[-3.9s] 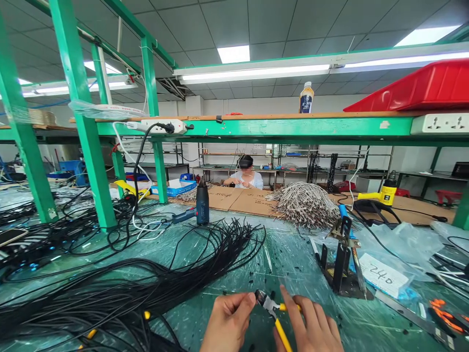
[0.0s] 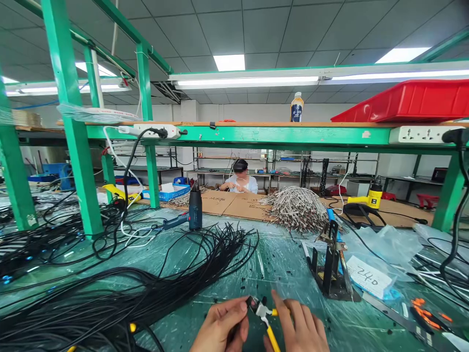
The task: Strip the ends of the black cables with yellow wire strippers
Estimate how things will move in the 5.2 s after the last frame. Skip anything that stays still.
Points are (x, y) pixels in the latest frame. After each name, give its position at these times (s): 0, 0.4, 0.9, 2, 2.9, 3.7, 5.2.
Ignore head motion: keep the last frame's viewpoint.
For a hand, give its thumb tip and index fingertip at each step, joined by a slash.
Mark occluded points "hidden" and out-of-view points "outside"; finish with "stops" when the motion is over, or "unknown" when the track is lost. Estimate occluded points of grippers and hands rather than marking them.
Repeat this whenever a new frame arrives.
yellow-handled wire strippers: (267, 320) (267, 318) (269, 316) (269, 320) (267, 323) (266, 327) (265, 332)
single black cable: (248, 302) (251, 301) (251, 303) (249, 302) (239, 294) (247, 309) (248, 306)
left hand: (249, 303)/(254, 319) (252, 302)/(257, 327) (255, 305)/(258, 339) (250, 303)/(257, 308) (240, 294)/(243, 309) (247, 307)/(247, 329) (254, 306)/(253, 323)
right hand: (278, 328)/(274, 293) (277, 324)/(276, 290) (278, 324)/(275, 293) (285, 329)/(274, 289) (278, 330)/(272, 300) (280, 337)/(267, 300) (272, 347)/(265, 305)

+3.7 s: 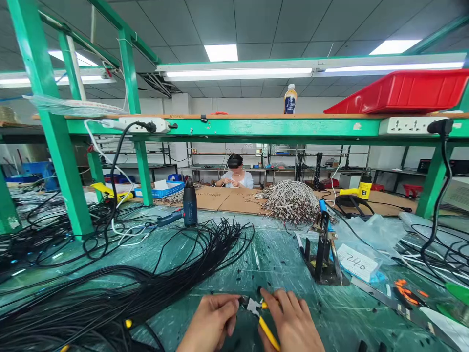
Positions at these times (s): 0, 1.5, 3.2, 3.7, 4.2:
single black cable: (241, 300) (241, 297) hidden (243, 292) (237, 286)
right hand: (273, 323)/(261, 290) (266, 333)/(259, 295) (272, 312)/(267, 281) (275, 317)/(266, 287) (269, 315)/(266, 288)

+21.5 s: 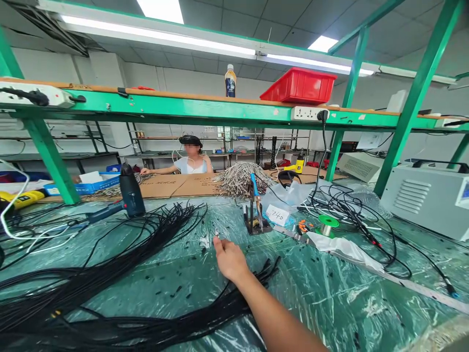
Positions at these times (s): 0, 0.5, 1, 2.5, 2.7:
yellow-handled wire strippers: (218, 238) (218, 240) (222, 259) hidden (220, 256)
smaller bundle of black cables: (187, 321) (187, 321) (163, 334) (64, 345) (55, 345)

